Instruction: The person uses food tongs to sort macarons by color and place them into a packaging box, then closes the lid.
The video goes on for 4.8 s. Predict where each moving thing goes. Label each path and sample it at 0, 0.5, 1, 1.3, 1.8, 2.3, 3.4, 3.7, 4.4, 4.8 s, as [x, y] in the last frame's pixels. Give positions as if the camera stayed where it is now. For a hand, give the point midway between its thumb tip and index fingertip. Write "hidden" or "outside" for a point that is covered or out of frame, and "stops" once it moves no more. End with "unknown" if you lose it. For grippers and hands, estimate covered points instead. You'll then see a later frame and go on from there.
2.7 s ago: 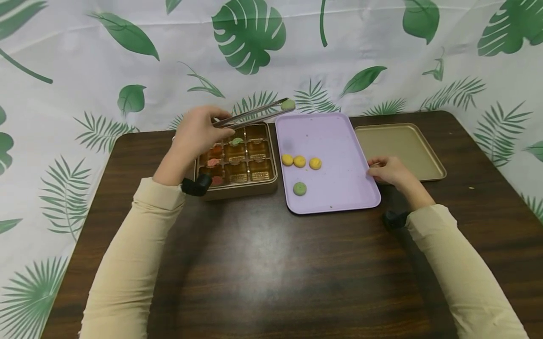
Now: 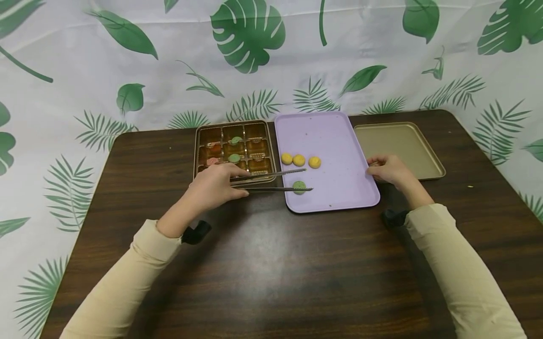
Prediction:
metal food tongs: [255, 184] [259, 180] [263, 176] [263, 176] [253, 175] [215, 167] [191, 179] [209, 172] [248, 152] [252, 146]
green macaron: [299, 187] [299, 187] [299, 187] [299, 188] [301, 178] [264, 160] [236, 178] stops
left hand: [252, 185] [260, 180] [262, 177] [264, 179] [253, 175] [210, 172] [186, 183] [200, 177] [245, 153] [254, 149]

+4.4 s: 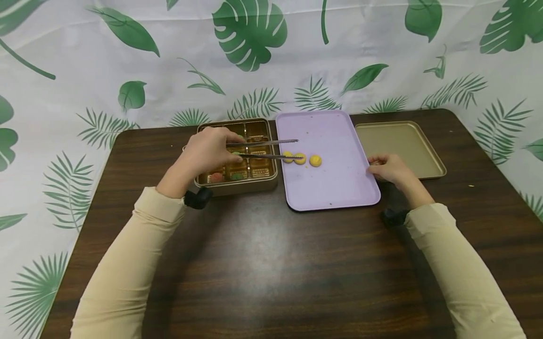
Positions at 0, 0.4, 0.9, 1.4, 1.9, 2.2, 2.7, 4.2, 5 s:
metal food tongs: [249, 150] [253, 145] [258, 146] [275, 152] [276, 154] [276, 153] [255, 144] [222, 140] [254, 152]
yellow macaron: [316, 160] [316, 160] [316, 160] [316, 160] [315, 160] [317, 158] [302, 140] hidden [257, 139]
left hand: [246, 152] [255, 147] [260, 147] [276, 154] [278, 155] [277, 155] [255, 146] [219, 143] [254, 153]

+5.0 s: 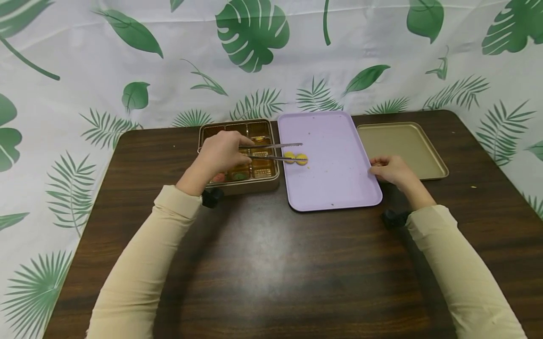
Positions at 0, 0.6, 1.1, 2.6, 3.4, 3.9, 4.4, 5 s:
metal food tongs: [256, 153] [265, 152] [266, 150] [273, 153] [234, 143] [219, 149] [219, 153] [233, 151]
yellow macaron: [302, 159] [302, 159] [301, 158] [310, 158] [278, 134] [262, 139] [259, 155] [259, 155]
left hand: [256, 153] [267, 154] [270, 152] [274, 155] [233, 145] [218, 152] [215, 156] [229, 154]

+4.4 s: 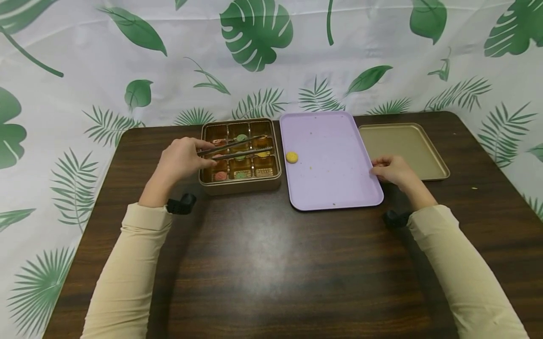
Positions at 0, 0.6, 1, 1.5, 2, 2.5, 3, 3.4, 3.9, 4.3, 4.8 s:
metal food tongs: [221, 152] [235, 149] [251, 154] [257, 147] [261, 144] [264, 144] [264, 145] [263, 147] [263, 148] [265, 152] [266, 154]
yellow macaron: [292, 157] [292, 157] [292, 157] [292, 157] [292, 157] [294, 156] [295, 158] [298, 163] [298, 163] [301, 164] [301, 167]
left hand: [218, 155] [232, 153] [250, 156] [259, 148] [259, 146] [261, 145] [261, 145] [264, 149] [264, 152] [265, 154] [268, 156]

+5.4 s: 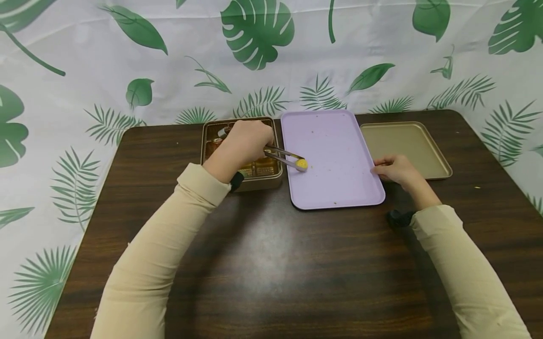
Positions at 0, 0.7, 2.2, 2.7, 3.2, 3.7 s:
metal food tongs: [268, 151] [255, 148] [219, 174] [214, 167] [175, 154] [170, 162]
yellow macaron: [302, 164] [302, 152] [265, 171] stops
left hand: [263, 153] [256, 149] [213, 177] [207, 172] [172, 165] [167, 173]

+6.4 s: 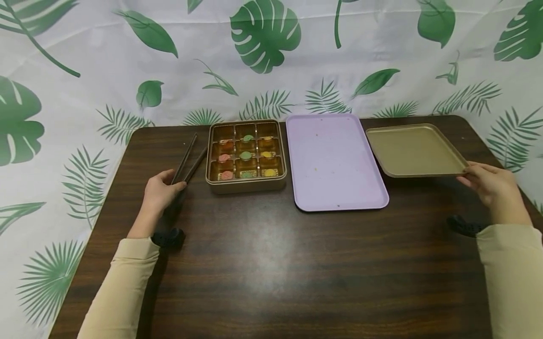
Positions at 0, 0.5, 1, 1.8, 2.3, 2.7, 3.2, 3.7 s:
gold square box lid: hidden hidden [351, 135] [295, 162] [297, 135] [282, 121] [262, 119] [253, 133]
left hand: [181, 176] [184, 158] [229, 156] [248, 168] [234, 149] [229, 142] [220, 134] [226, 150]

